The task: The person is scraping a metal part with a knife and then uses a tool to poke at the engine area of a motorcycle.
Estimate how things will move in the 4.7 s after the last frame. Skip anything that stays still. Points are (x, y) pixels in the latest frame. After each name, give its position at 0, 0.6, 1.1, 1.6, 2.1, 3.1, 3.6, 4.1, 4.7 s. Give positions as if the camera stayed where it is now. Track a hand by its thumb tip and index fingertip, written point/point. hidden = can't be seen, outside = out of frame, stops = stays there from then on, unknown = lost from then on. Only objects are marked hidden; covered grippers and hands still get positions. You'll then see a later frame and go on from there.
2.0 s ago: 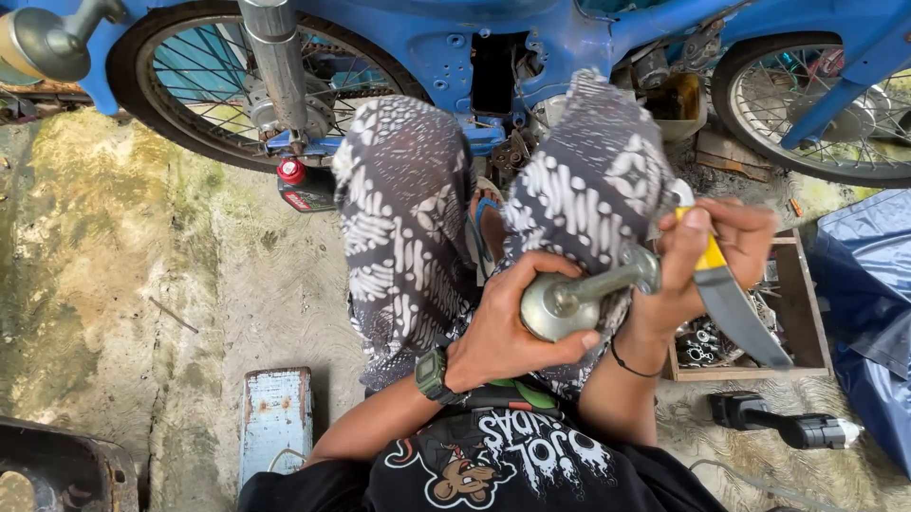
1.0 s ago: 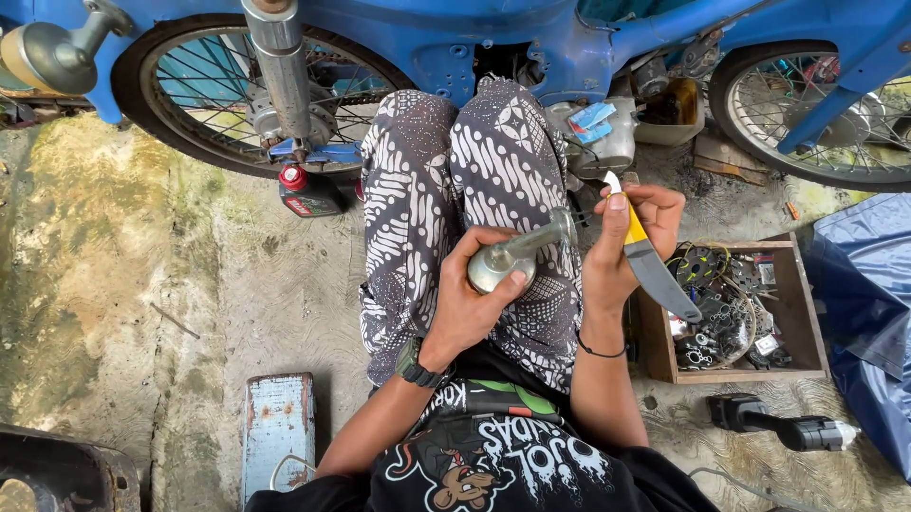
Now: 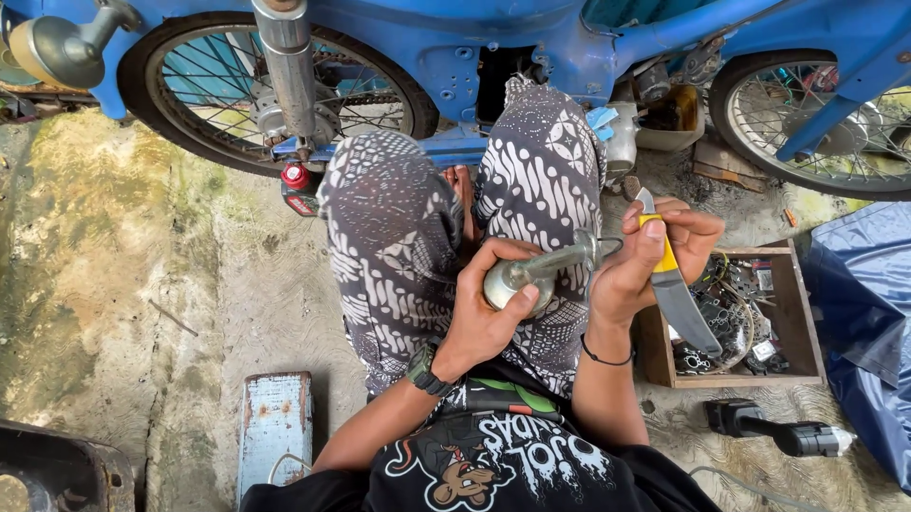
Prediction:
grey metal turn-signal housing with stalk: (527, 276) (483, 287) (464, 259) (465, 247) (470, 243) (499, 240) (484, 249) (481, 257) (485, 261)
yellow and grey knife: (669, 282) (600, 336) (566, 320) (537, 307) (537, 297) (573, 315) (574, 304) (581, 304) (558, 331)
left hand: (540, 286)/(534, 264) (492, 297)/(486, 272) (475, 263)/(467, 249) (476, 249)/(466, 241) (473, 246)/(467, 239) (513, 243)/(505, 230) (488, 249)/(483, 237) (495, 261)/(484, 244) (494, 267)/(487, 249)
right hand: (661, 218)/(669, 215) (575, 281)/(589, 277) (538, 264)/(554, 269) (496, 262)/(508, 266) (499, 253)/(508, 258) (527, 258)/(543, 263) (535, 251)/(544, 258) (540, 252)/(549, 258) (507, 277)/(521, 284)

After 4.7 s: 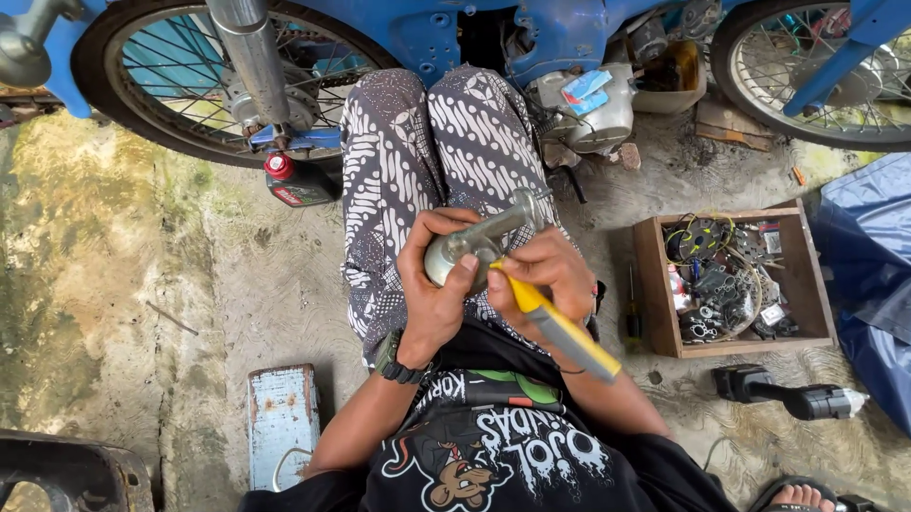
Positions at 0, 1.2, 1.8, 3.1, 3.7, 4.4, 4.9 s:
grey metal turn-signal housing with stalk: (468, 249) (472, 251) (471, 246) (493, 161) (498, 189) (494, 197) (490, 205)
yellow and grey knife: (549, 317) (574, 303) (550, 312) (578, 244) (605, 256) (610, 268) (590, 279)
left hand: (477, 255)/(470, 235) (472, 260)/(472, 240) (465, 252)/(465, 235) (491, 159)/(486, 156) (494, 190)/(491, 181) (495, 205)/(492, 192) (483, 209)/(481, 190)
right hand: (492, 264)/(508, 271) (525, 249)/(535, 252) (500, 257)/(514, 261) (521, 179)/(541, 183) (555, 188)/(563, 196) (562, 197)/(574, 207) (537, 213)/(548, 215)

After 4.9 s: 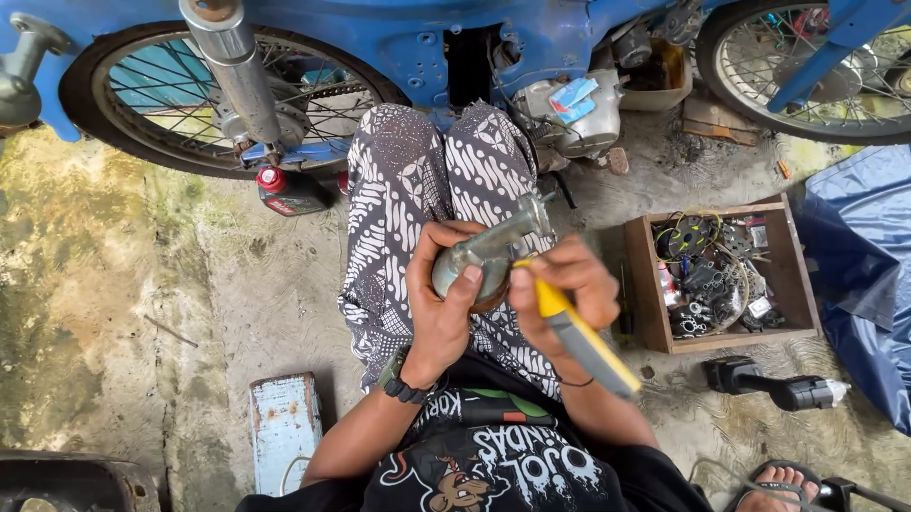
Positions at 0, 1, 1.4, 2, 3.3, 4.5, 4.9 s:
grey metal turn-signal housing with stalk: (480, 257) (422, 266) (434, 256) (422, 242) (420, 246) stops
yellow and grey knife: (572, 326) (459, 287) (418, 303) (414, 300) (420, 303) stops
left hand: (474, 264)/(471, 242) (444, 266)/(441, 236) (436, 255)/(433, 235) (438, 255)/(431, 233) (439, 255)/(433, 237) stops
right hand: (522, 266)/(533, 267) (420, 285)/(427, 240) (452, 275)/(438, 226) (481, 119)/(466, 76) (450, 126)/(503, 73) (462, 123)/(492, 56) (496, 118)/(489, 63)

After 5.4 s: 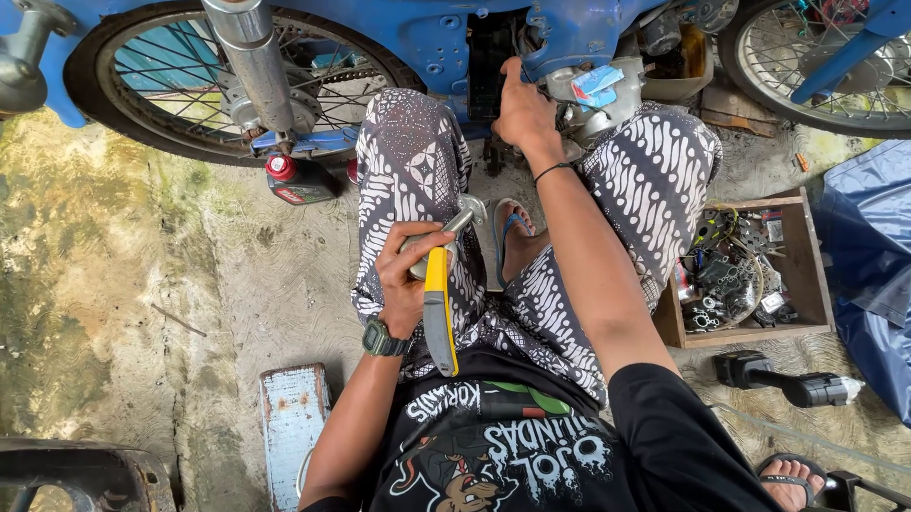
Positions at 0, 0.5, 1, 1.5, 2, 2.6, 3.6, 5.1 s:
right hand: (507, 126)/(509, 71) (497, 126)/(523, 77) (496, 125)/(519, 84) (504, 108)/(523, 86) (506, 115)/(524, 93) (506, 112)/(525, 90) (509, 110)/(522, 91) (505, 110)/(518, 98)

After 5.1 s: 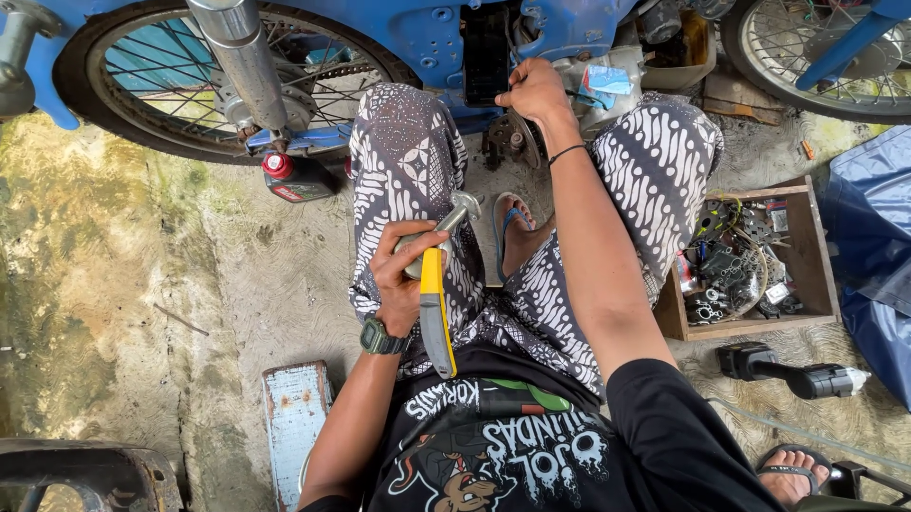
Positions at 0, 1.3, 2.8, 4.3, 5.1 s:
grey metal turn-signal housing with stalk: (428, 242) (428, 243) (427, 244) (452, 263) (465, 279)
yellow and grey knife: (433, 306) (434, 307) (432, 308) (523, 310) (539, 326)
left hand: (450, 251)/(444, 235) (450, 252)/(444, 236) (449, 253)/(442, 237) (461, 266)/(451, 239) (473, 284)/(466, 265)
right hand: (501, 102)/(514, 90) (508, 105)/(519, 91) (516, 102)/(518, 99) (491, 291)/(502, 274) (509, 302)/(517, 287)

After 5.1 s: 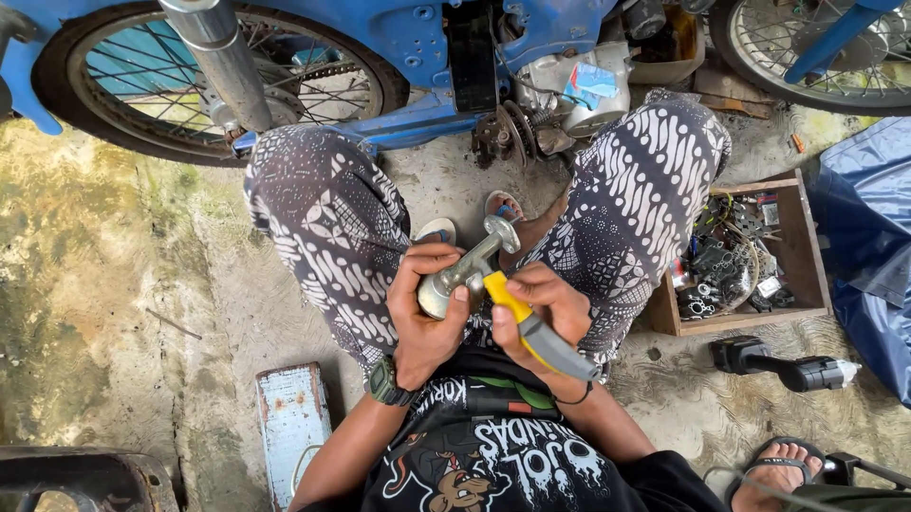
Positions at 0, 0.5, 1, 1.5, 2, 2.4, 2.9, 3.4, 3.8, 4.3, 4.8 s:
yellow and grey knife: (531, 326) (532, 331) (530, 336) (533, 343) (528, 350) (545, 340) (547, 339) (541, 342) (524, 357) (537, 349) (544, 341)
right hand: (500, 302)/(508, 287) (499, 308)/(511, 292) (485, 309)/(509, 296) (489, 313)/(515, 309) (483, 320)/(509, 318) (505, 305)/(529, 305) (507, 302)/(531, 305) (501, 306)/(525, 309) (481, 328)/(505, 329) (497, 315)/(518, 318) (505, 305)/(528, 305)

